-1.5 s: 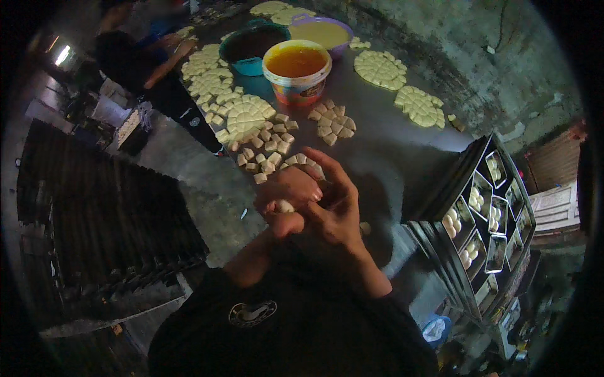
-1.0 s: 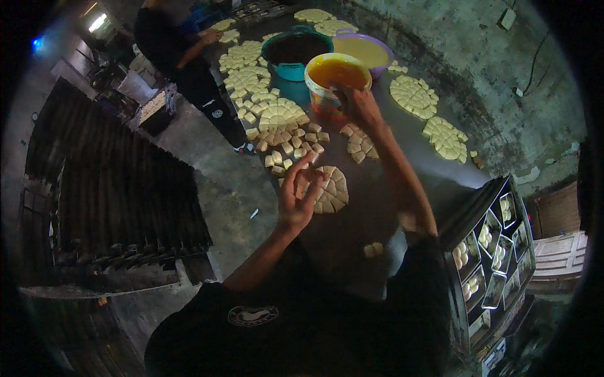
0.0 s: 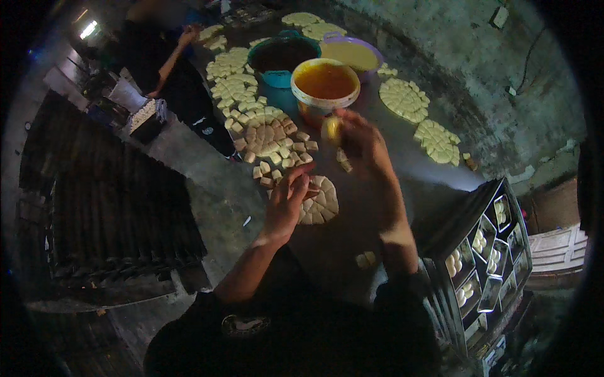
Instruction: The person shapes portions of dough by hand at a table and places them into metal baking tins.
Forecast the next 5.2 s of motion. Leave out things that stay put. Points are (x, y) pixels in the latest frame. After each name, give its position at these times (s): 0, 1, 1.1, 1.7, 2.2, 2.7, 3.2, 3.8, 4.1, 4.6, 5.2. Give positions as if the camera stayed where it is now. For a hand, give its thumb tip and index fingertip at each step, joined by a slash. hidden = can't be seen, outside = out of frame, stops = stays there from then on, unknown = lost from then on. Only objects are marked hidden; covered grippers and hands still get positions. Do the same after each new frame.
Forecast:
filled dough piece: (331, 130) (368, 243) (362, 247) (375, 268) (363, 277) stops
filled dough piece: hidden hidden hidden hidden hidden hidden hidden (341, 216) (352, 199) (319, 190) (330, 90)
left hand: (306, 180)/(315, 171) (366, 244)/(373, 235) (362, 242)/(369, 239) (371, 262)/(375, 255) (361, 276)/(367, 271) (345, 257)/(349, 246) (324, 233)/(331, 218) (327, 220)/(340, 200) (343, 203)/(349, 195) (332, 203)/(346, 186) (324, 179)/(318, 148)
right hand: (344, 125)/(336, 114) (370, 269)/(377, 254) (369, 271)/(374, 256) (379, 278)/(390, 264) (352, 289)/(373, 273) (357, 312)/(370, 301) (337, 240)/(344, 234) (344, 220)/(353, 218) (358, 204)/(360, 195) (331, 188)/(353, 146) (327, 95)/(326, 88)

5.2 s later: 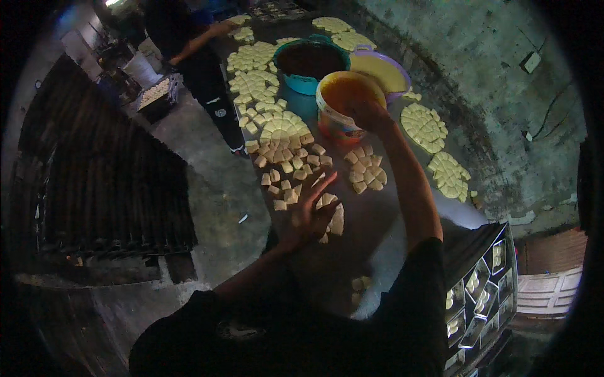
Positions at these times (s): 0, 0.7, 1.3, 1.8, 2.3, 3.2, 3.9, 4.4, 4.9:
filled dough piece: (356, 298) (356, 298) (356, 298) (356, 298) (356, 298) (356, 298) (356, 298) (353, 299) (398, 316)
filled dough piece: (347, 106) (355, 106) (355, 196) (372, 203) (359, 231) (372, 261) (375, 295) (359, 298) (402, 315)
left hand: (333, 203)/(332, 171) (332, 210)/(335, 193) (325, 182)/(347, 181) (369, 219)/(372, 185) (358, 218)/(361, 215) (377, 265)/(383, 259) (362, 276)/(375, 265) (347, 278)/(366, 277) (353, 270)/(375, 263)
right hand: (344, 111)/(344, 103) (351, 96)/(348, 89) (376, 195)/(371, 175) (375, 223)/(379, 204) (364, 253)/(363, 238) (371, 277)/(392, 257) (372, 294)/(384, 290) (352, 295)/(359, 290) (356, 297)/(357, 293)

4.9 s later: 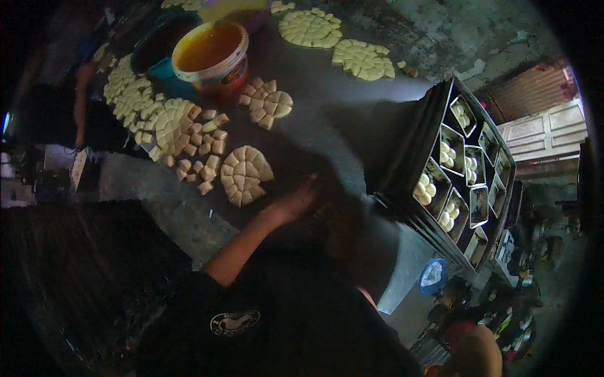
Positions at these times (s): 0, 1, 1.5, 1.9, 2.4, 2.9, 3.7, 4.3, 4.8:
filled dough piece: (390, 225) (480, 206) (478, 203) (477, 200) hidden hidden hidden hidden hidden
filled dough piece: (395, 220) (486, 204) (483, 199) (479, 193) hidden hidden hidden hidden hidden
filled dough piece: hidden hidden hidden hidden (248, 150) (210, 194) (202, 60) (208, 57) (217, 146)
left hand: (312, 205)/(327, 186) (249, 199)/(246, 175) (237, 203)/(235, 188) (251, 179)/(249, 157) (240, 163)/(239, 150) (231, 206)/(235, 168) (212, 151)/(212, 142) (218, 152)/(221, 143) (181, 154)/(209, 141)
right hand: (332, 228)/(333, 224) (499, 191)/(483, 189) (469, 193)/(459, 188) (274, 139)/(271, 130) (256, 148)/(252, 137) (214, 170)/(225, 116) (201, 60)/(196, 56) (204, 44)/(203, 40) (223, 129)/(227, 98)

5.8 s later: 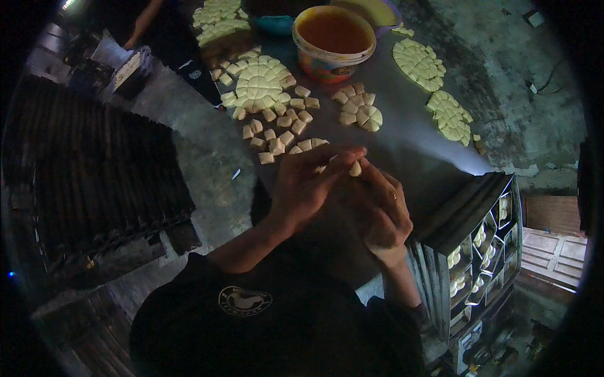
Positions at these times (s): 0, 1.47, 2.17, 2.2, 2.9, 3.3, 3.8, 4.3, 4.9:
filled dough piece: (354, 169) (338, 226) (343, 206) stops
filled dough piece: hidden hidden (354, 111) (352, 112) (322, 103) (288, 94) (324, 11) (293, 40) (348, 177)
left hand: (350, 165)/(356, 155) (345, 215)/(348, 193) (311, 178)/(318, 176) (308, 177)/(315, 175) (303, 212)/(321, 178) (289, 134)/(283, 95) (279, 138)/(278, 122) (261, 103)/(274, 94) (309, 156)/(338, 158)
right hand: (349, 200)/(354, 181) (336, 230)/(352, 207) (350, 121)/(352, 113) (347, 120)/(348, 112) (298, 174)/(321, 112) (304, 81)/(305, 62) (318, 9)/(319, 8) (305, 40)/(304, 29) (384, 177)/(379, 155)

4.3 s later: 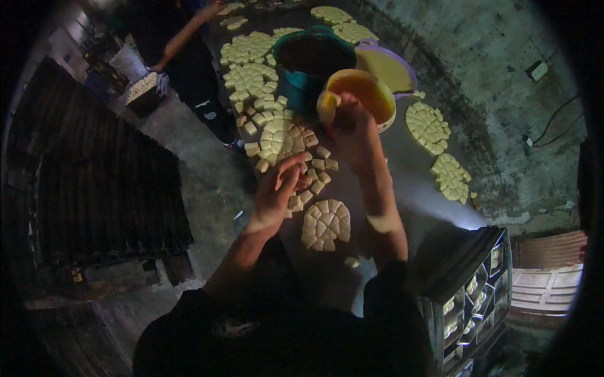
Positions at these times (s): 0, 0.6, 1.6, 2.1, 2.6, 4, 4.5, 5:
filled dough piece: (327, 107) (373, 247) (404, 336) (364, 319) (337, 276) hidden hidden hidden
chocolate-filled dough piece: hidden hidden hidden hidden hidden (355, 219) (244, 117) (301, 68)
left hand: (297, 169)/(307, 160) (345, 229)/(366, 231) (411, 325)/(416, 317) (362, 311)/(371, 305) (338, 268)/(343, 261) (345, 241)/(348, 217) (246, 127)/(266, 102) (265, 120)/(271, 118)
right hand: (338, 109)/(338, 97) (402, 247)/(398, 228) (405, 341)/(413, 343) (357, 324)/(376, 317) (330, 278)/(348, 267) (352, 226)/(364, 208) (252, 110)/(268, 85) (295, 67)/(299, 66)

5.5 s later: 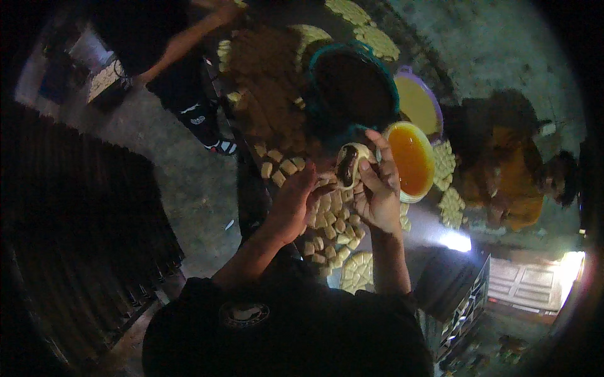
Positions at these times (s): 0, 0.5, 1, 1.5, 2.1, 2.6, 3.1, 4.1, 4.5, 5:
chocolate-filled dough piece: (352, 165) (429, 290) (432, 337) (426, 344) (442, 302) (390, 301) (389, 299) stops
pale dough piece: hidden hidden hidden hidden hidden hidden hidden (424, 281) (403, 239) (405, 109)
left hand: (315, 167)/(331, 165) (410, 281)/(417, 261) (429, 319)/(429, 316) (418, 330)/(423, 326) (434, 291)/(434, 291) (395, 287)/(398, 285) (356, 286)/(363, 281) (422, 282)/(424, 274) (411, 255)/(429, 232) (382, 159)/(379, 143)
right hand: (368, 154)/(366, 134) (411, 289)/(427, 276) (416, 332)/(426, 332) (423, 334)/(429, 334) (423, 301)/(450, 292) (384, 300)/(392, 298) (403, 263)/(407, 259) (420, 279)/(428, 274) (413, 228)/(433, 197) (410, 111)/(410, 104)

